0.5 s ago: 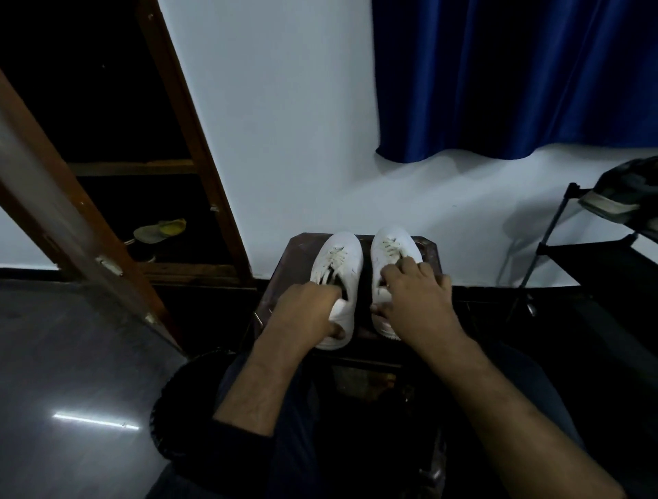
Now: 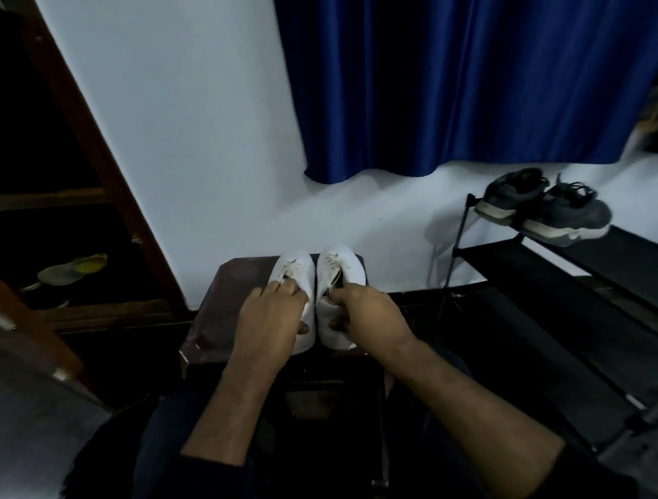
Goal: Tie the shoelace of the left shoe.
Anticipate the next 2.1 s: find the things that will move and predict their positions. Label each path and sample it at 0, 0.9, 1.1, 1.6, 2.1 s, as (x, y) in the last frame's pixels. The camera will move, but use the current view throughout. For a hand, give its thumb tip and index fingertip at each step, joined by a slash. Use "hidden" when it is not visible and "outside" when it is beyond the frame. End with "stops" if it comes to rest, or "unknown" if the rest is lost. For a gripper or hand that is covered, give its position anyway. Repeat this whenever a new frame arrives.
white sneaker: (293, 298) (351, 230) (415, 203) outside outside
white sneaker: (340, 294) (406, 231) (474, 208) outside outside
left hand: (303, 330)/(299, 308) (360, 280)/(359, 272) (415, 252)/(419, 242) (610, 247)/(621, 247) (639, 258)/(643, 236)
right hand: (335, 319)/(333, 312) (409, 271)/(403, 261) (474, 254)/(465, 242) outside outside

